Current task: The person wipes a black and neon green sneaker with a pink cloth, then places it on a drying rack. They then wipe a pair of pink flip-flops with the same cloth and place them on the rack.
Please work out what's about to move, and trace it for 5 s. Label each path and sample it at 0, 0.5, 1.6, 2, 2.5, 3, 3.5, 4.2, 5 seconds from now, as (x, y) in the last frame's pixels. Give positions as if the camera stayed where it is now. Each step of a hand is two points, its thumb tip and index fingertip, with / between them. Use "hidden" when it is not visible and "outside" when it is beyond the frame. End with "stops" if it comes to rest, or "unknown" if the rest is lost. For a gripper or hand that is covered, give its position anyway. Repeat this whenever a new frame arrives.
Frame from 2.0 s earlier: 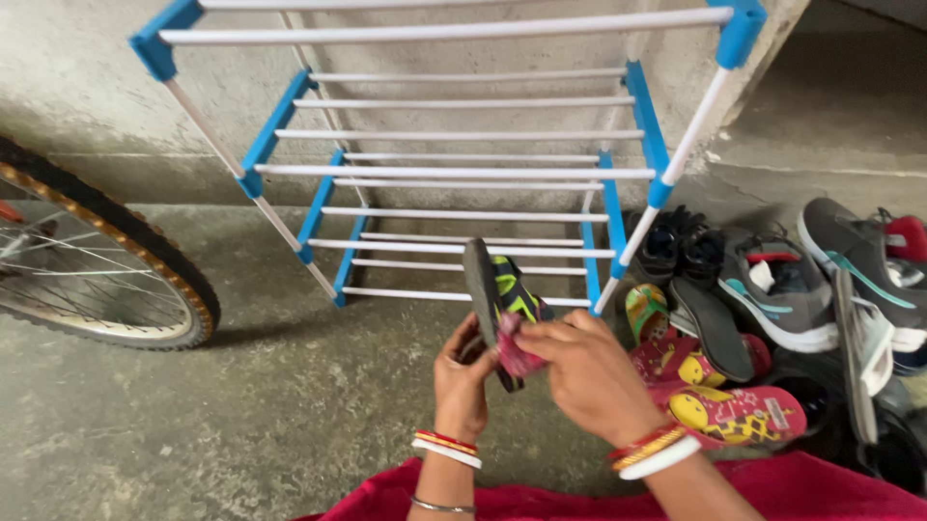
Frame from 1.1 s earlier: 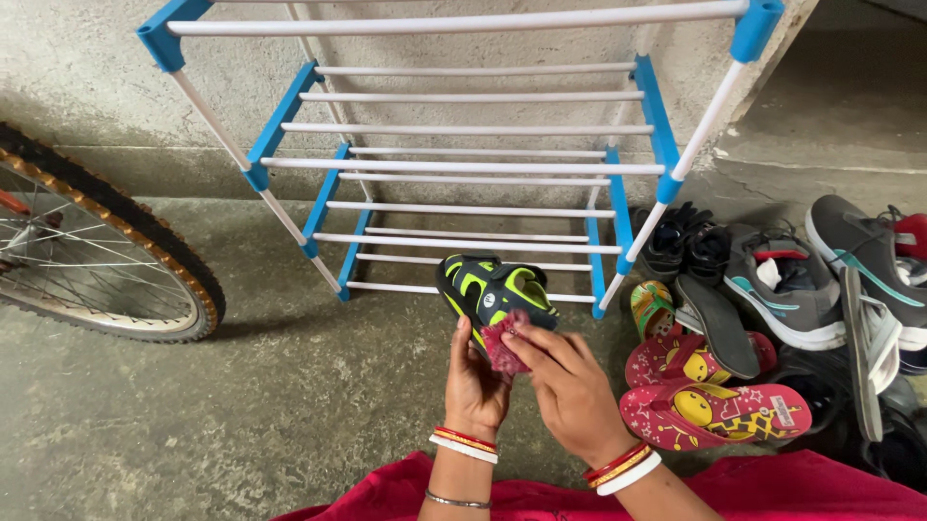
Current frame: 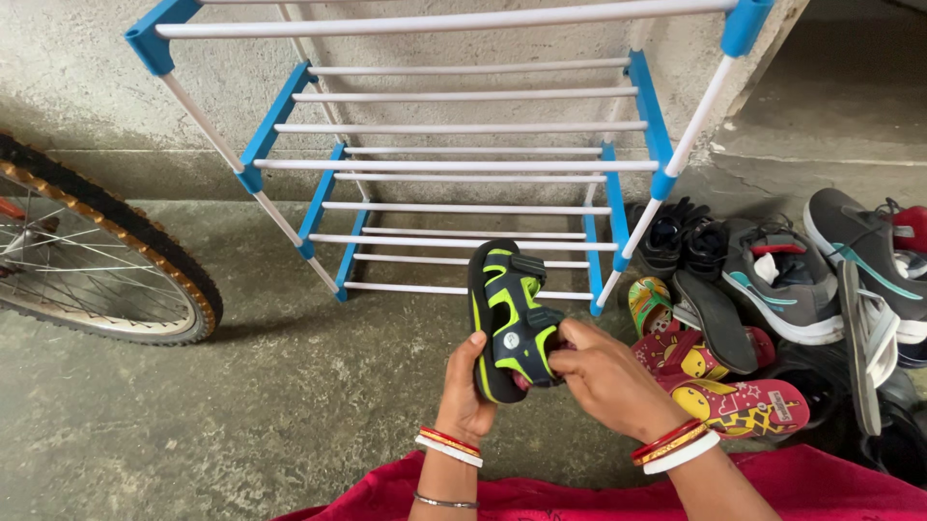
black and neon green sandal: (510, 318) (530, 321) (539, 328) (552, 345) (568, 366) (542, 339) (526, 335) (568, 341) (525, 333)
pink cloth: (543, 362) (540, 329) (559, 341) (553, 316) (605, 278) (675, 293) (613, 309) (612, 298) (610, 327)
left hand: (478, 334)/(503, 328) (504, 349)/(517, 329) (528, 359)/(516, 321) (532, 359)/(527, 330) (518, 378)/(546, 353) (514, 358)/(518, 333) (477, 359)/(512, 336) (536, 354)/(513, 298) (517, 330)/(491, 322)
right hand: (567, 374)/(560, 373) (587, 344)/(543, 332) (589, 355)/(552, 360) (585, 346)/(547, 332) (648, 290)/(600, 274) (695, 306)/(675, 268) (643, 321)/(607, 302) (587, 322)/(607, 282) (627, 338)/(601, 313)

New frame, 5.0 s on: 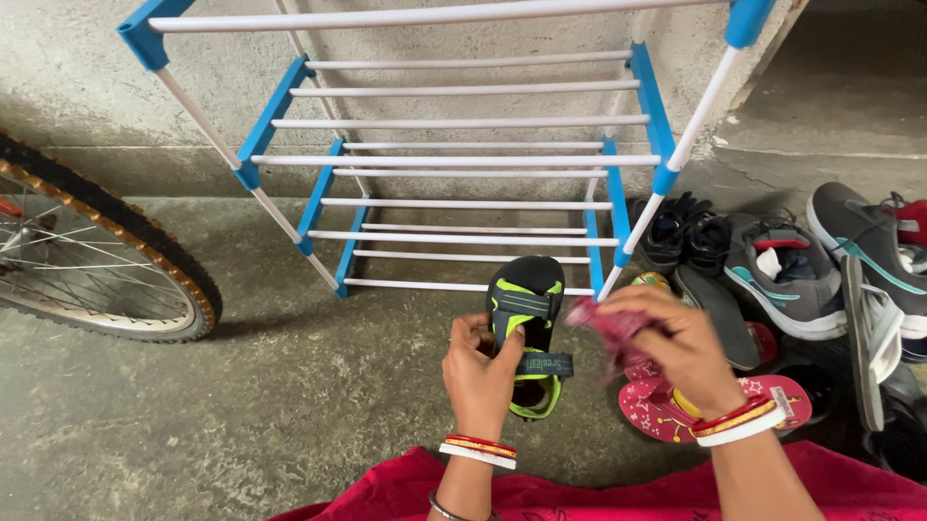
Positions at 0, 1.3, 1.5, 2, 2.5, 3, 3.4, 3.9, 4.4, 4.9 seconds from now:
black and neon green sandal: (526, 333) (508, 326) (507, 326) (545, 356) (546, 350) (522, 328) (489, 336) (524, 362) (494, 347) (481, 331)
pink cloth: (611, 327) (582, 312) (544, 325) (567, 291) (570, 302) (612, 306) (600, 324) (557, 297) (521, 327) (516, 330)
left hand: (518, 329)/(491, 321) (470, 322)/(472, 326) (468, 323)/(471, 325) (523, 345)/(513, 334) (542, 367)/(535, 341) (508, 350)/(499, 335) (465, 339)/(456, 329) (491, 342)/(491, 341) (456, 339)/(462, 343) (441, 329)/(446, 332)
right hand: (628, 337)/(602, 313) (595, 325)/(577, 288) (573, 357)/(541, 319) (607, 315)/(569, 283) (616, 322)/(578, 286) (641, 322)/(610, 291) (634, 330)/(598, 305) (578, 327)/(566, 286) (547, 362)/(528, 328) (544, 365)/(524, 329)

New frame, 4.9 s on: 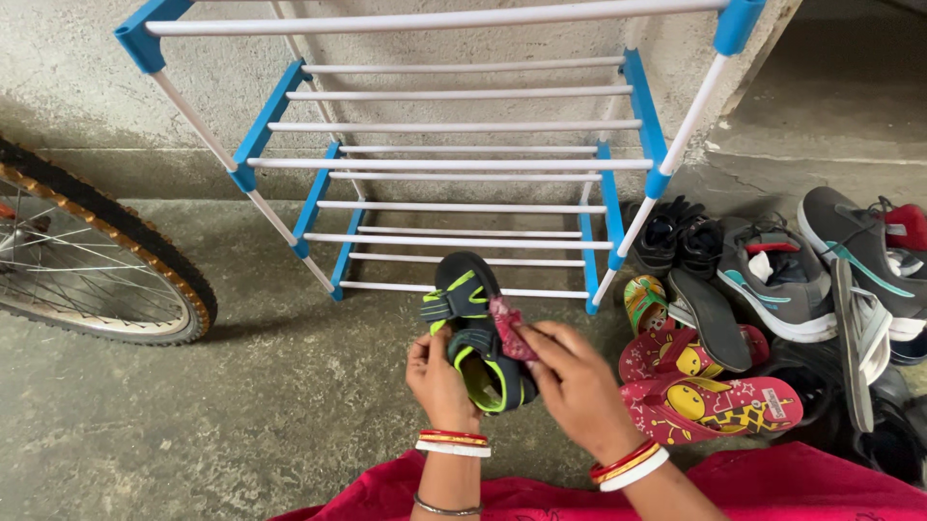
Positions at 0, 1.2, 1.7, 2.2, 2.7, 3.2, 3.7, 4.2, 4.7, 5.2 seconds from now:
black and neon green sandal: (477, 331) (460, 314) (474, 314) (486, 275) (525, 286) (541, 281) (531, 306) (516, 294) (525, 293) (526, 298)
pink cloth: (511, 330) (554, 331) (546, 347) (574, 327) (574, 291) (562, 237) (529, 244) (545, 249) (576, 244) (594, 251)
left hand: (438, 329)/(442, 332) (420, 326)/(421, 317) (447, 332)/(433, 325) (458, 293)/(435, 273) (504, 292)/(481, 254) (515, 270)/(496, 238) (524, 295)/(499, 259) (533, 302)/(510, 289) (540, 310)/(533, 311) (539, 322)/(539, 324)
right hand: (539, 365)/(520, 328) (588, 355)/(556, 327) (566, 368)/(544, 353) (606, 348)/(580, 326) (616, 315)/(580, 280) (611, 252)/(554, 220) (576, 252)/(529, 233) (587, 257)/(541, 241) (622, 256)/(571, 234) (638, 268)/(585, 243)

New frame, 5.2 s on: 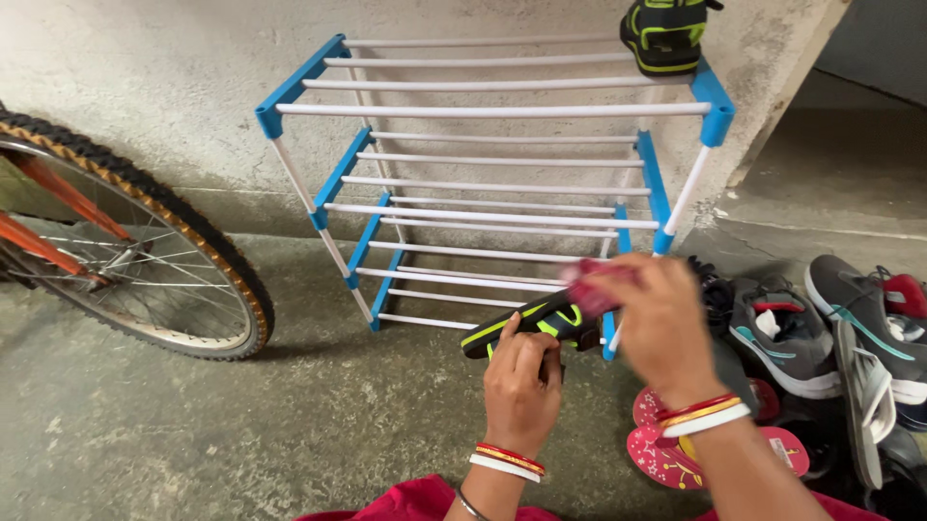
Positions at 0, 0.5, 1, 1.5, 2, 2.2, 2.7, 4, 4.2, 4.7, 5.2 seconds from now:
black and neon green sandal: (540, 323) (532, 322) (535, 316) (525, 328) (533, 333) (537, 328) (507, 305) (544, 272) (588, 273) (635, 300) (621, 317)
pink cloth: (597, 285) (587, 300) (600, 308) (629, 303) (610, 302) (603, 262) (590, 346) (552, 332) (584, 348) (543, 334) (604, 291)
left hand: (551, 344)/(551, 344) (539, 337)/(529, 332) (519, 335)/(504, 305) (496, 324)/(490, 306) (494, 328)/(495, 315) (495, 322)/(497, 307) (471, 310)/(473, 299) (531, 313)/(532, 299) (575, 332)/(574, 312) (544, 329)/(538, 333) (599, 309)/(593, 279)
right hand: (633, 301)/(589, 278) (628, 324)/(591, 288) (634, 330)/(601, 294) (653, 331)/(623, 290) (637, 318)/(600, 286) (635, 292)/(605, 249) (631, 347)/(580, 322) (614, 314)/(613, 284) (622, 304)/(619, 277) (641, 288)/(677, 247) (598, 336)/(642, 271)

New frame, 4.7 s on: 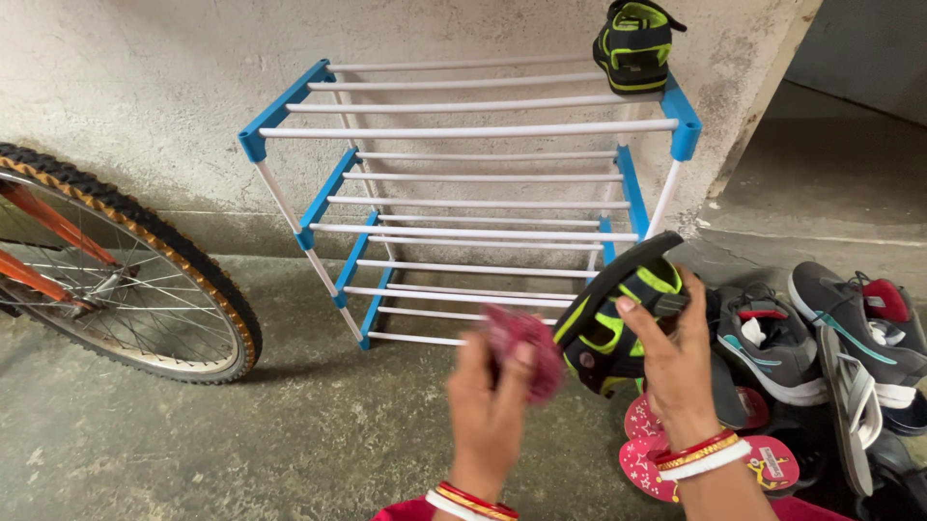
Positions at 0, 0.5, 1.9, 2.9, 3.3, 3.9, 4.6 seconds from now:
black and neon green sandal: (616, 316) (601, 332) (580, 343) (610, 333) (602, 337) (610, 318) (618, 335)
pink cloth: (523, 350) (579, 307) (551, 303) (579, 336) (569, 299) (568, 324) (561, 353)
left hand: (523, 345)/(519, 349) (574, 325)/(568, 295) (549, 309)/(539, 286) (579, 349)/(571, 326) (571, 314)/(560, 291) (566, 338)/(557, 316) (552, 366)/(548, 347)
right hand: (620, 304)/(655, 262) (579, 352)/(621, 286) (576, 373)/(600, 299) (607, 326)/(627, 286) (596, 331)/(615, 292) (597, 323)/(632, 278) (655, 314)/(651, 304)

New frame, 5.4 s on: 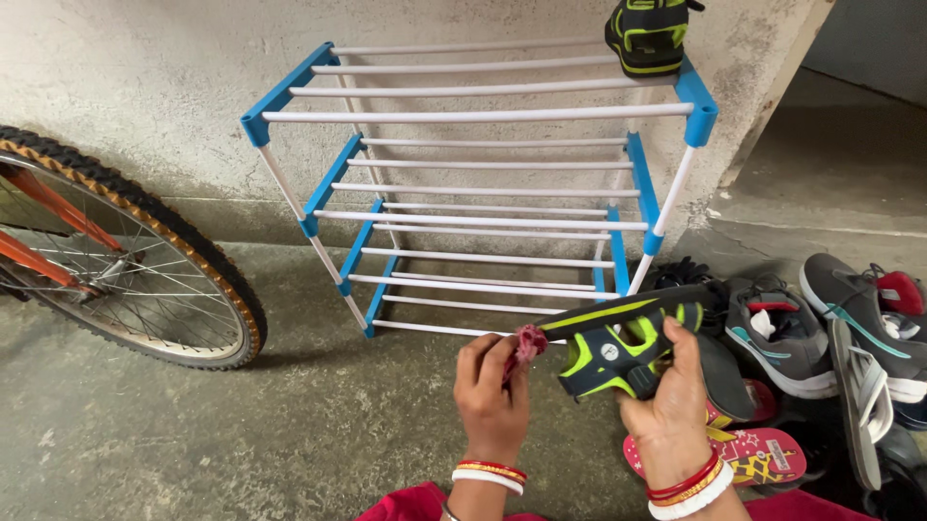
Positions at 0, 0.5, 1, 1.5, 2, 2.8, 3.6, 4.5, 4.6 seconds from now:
black and neon green sandal: (620, 342) (651, 332) (641, 331) (625, 326) (615, 332) (582, 346) (585, 331) (544, 334) (539, 338)
pink cloth: (524, 349) (555, 357) (576, 352) (594, 329) (568, 332) (538, 299) (562, 347) (547, 389) (615, 349)
left hand: (519, 357)/(512, 338) (538, 367)/(545, 346) (561, 364)/(566, 343) (586, 342)/(585, 319) (564, 339)/(556, 319) (541, 299)/(526, 285) (570, 351)/(554, 332) (483, 333)/(522, 339) (504, 331)/(516, 339)
right hand: (670, 320)/(655, 310) (690, 320)/(708, 300) (665, 320)/(700, 293) (615, 326)/(646, 295) (601, 327)/(636, 295) (583, 380)/(604, 309) (566, 369)/(597, 309) (561, 401)/(555, 366) (616, 367)/(622, 323)

